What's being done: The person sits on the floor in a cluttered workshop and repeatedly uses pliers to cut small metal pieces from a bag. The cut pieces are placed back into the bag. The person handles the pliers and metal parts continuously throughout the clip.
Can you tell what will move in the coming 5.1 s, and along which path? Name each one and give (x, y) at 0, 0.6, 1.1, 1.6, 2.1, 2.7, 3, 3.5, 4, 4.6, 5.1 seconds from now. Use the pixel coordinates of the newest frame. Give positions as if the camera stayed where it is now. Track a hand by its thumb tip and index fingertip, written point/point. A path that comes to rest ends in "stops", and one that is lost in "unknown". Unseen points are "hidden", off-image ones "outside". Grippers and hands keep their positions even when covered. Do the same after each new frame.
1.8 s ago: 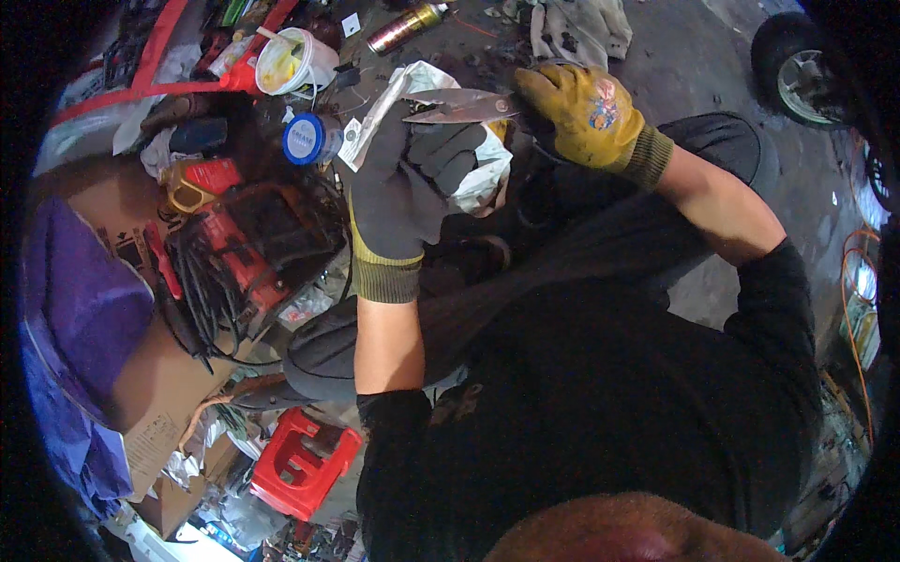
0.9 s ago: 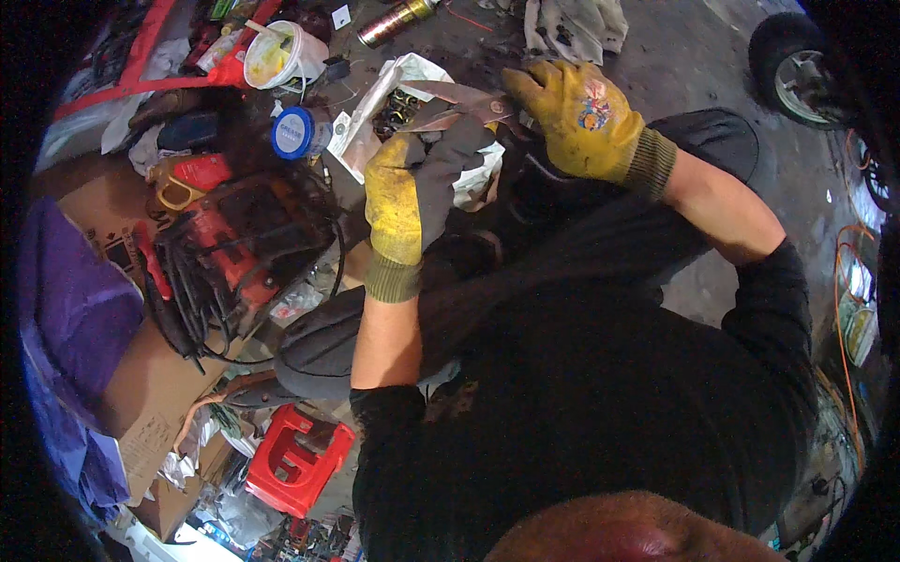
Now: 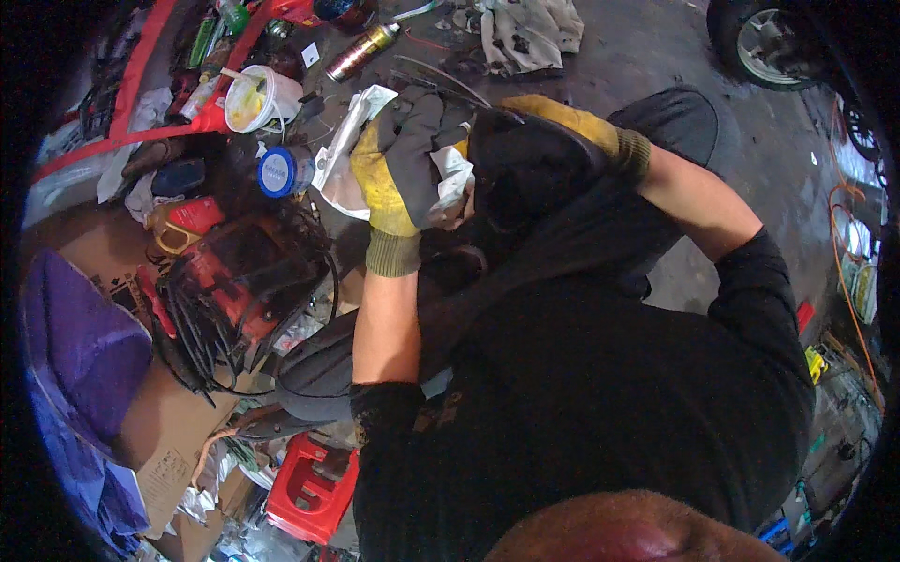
large metal scissors: (491, 110) (481, 123) (481, 112) (490, 92) (489, 94) (460, 104) (468, 99) (464, 107) (456, 102) (470, 80) (473, 71)
left hand: (419, 105)/(425, 98) (425, 108)/(426, 102) (429, 110)/(431, 97) (428, 116)/(419, 84) (418, 131)/(412, 89) (457, 147)/(454, 95) (455, 134)/(453, 105) (455, 141)/(459, 101) (450, 145)/(454, 107) (420, 126)/(418, 97) (412, 124)/(403, 103)
right hand: (518, 151)/(491, 123) (482, 153)/(481, 115) (486, 135)/(487, 99) (512, 117)/(495, 69) (520, 100)/(501, 57) (488, 131)/(477, 79) (494, 125)/(482, 78) (481, 124)/(477, 68) (476, 128)/(467, 78) (478, 127)/(470, 72) (509, 82)/(480, 39)

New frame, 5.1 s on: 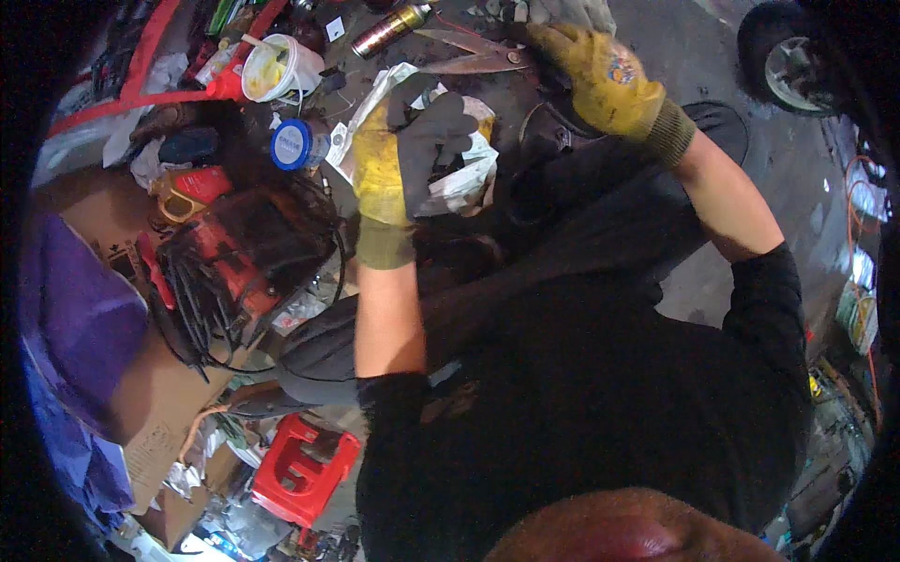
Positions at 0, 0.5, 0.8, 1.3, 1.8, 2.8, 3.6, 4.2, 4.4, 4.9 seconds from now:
large metal scissors: (515, 58) (539, 61) (522, 74) (539, 67) (508, 57) (488, 130) (497, 136) (496, 125) (499, 124) (457, 160)
short black wire piece: hidden hidden hidden hidden hidden (398, 109) (400, 109) (396, 130) (372, 119) (376, 129)
left hand: (449, 102)/(440, 80) (420, 125)/(420, 110) (436, 110)/(427, 106) (420, 110)/(429, 88) (357, 118)/(367, 105) (379, 115)/(387, 101) (385, 118)/(391, 98) (352, 122)/(395, 86) (329, 124)/(356, 85) (356, 120)/(362, 89)
right hand: (550, 73)/(526, 27) (590, 63)/(553, 24) (571, 69)/(542, 34) (585, 74)/(552, 35) (558, 78)/(528, 31) (520, 180)/(482, 170) (535, 177)/(505, 159) (525, 176)/(496, 196) (518, 220)/(491, 222) (495, 225)/(465, 209)

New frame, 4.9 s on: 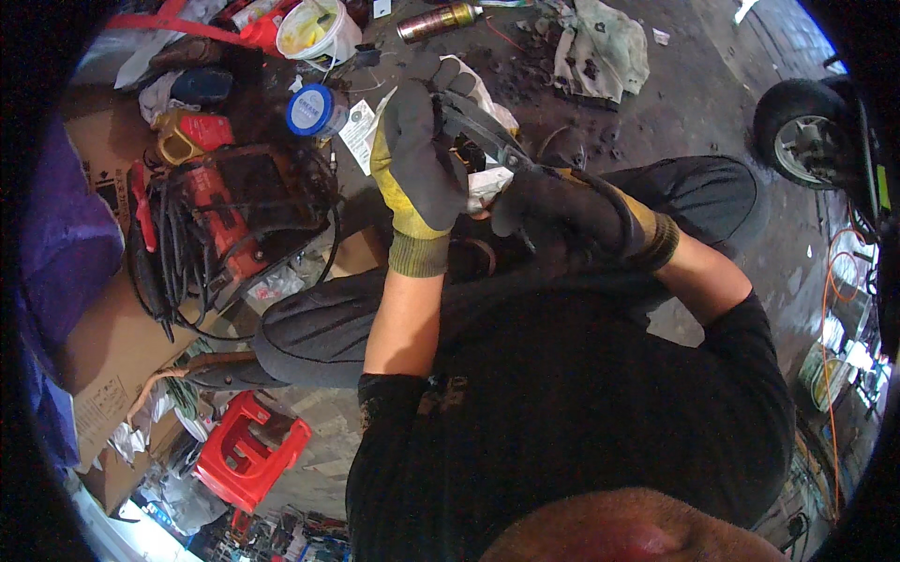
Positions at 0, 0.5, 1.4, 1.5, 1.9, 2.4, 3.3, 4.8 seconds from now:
large metal scissors: (515, 157) (525, 171) (576, 80) (561, 79) (508, 93) (519, 97) (506, 121) hidden
white bag of wire scraps: (447, 138) (447, 138) (447, 138) (447, 138) (449, 138) (452, 137) (445, 165) (433, 162)
left hand: (424, 92)/(432, 65) (422, 90)/(443, 64) (366, 98)/(378, 85) (379, 105)/(375, 95) (409, 112)/(406, 106) (420, 123)/(414, 99) (457, 233)/(443, 228) (414, 201)/(405, 197)
right hand: (541, 227)/(507, 206) (538, 239)/(516, 232) (598, 142)/(577, 122) (586, 120)/(566, 109) (503, 128)/(514, 113) (510, 137)/(501, 127) (495, 148)/(502, 127) (469, 107)/(471, 89)

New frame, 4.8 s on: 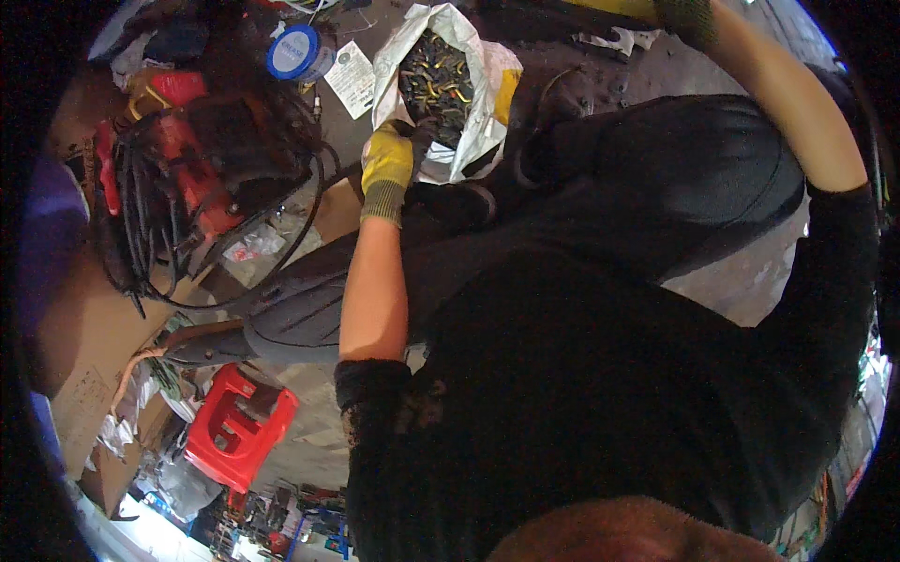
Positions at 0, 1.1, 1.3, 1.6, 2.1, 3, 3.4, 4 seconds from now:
large metal scissors: hidden (592, 27) (569, 33) (572, 41) (567, 47) (602, 41) (599, 38) (585, 45)
white bag of wire scraps: (442, 93) (474, 81) stops
left hand: (417, 131)/(406, 127) (468, 38)/(473, 17) (479, 12)/outside (492, 33)/(492, 4) (520, 34)/(521, 31) (545, 6)/outside (538, 14)/(553, 5) (529, 13)/(549, 4)
right hand: (509, 20)/(508, 7) (632, 63)/(603, 19) (599, 56)/(568, 5) (600, 55)/(580, 13) (599, 99)/(571, 41) (612, 74)/(599, 36) (606, 86)/(594, 37) (593, 100)/(579, 46)

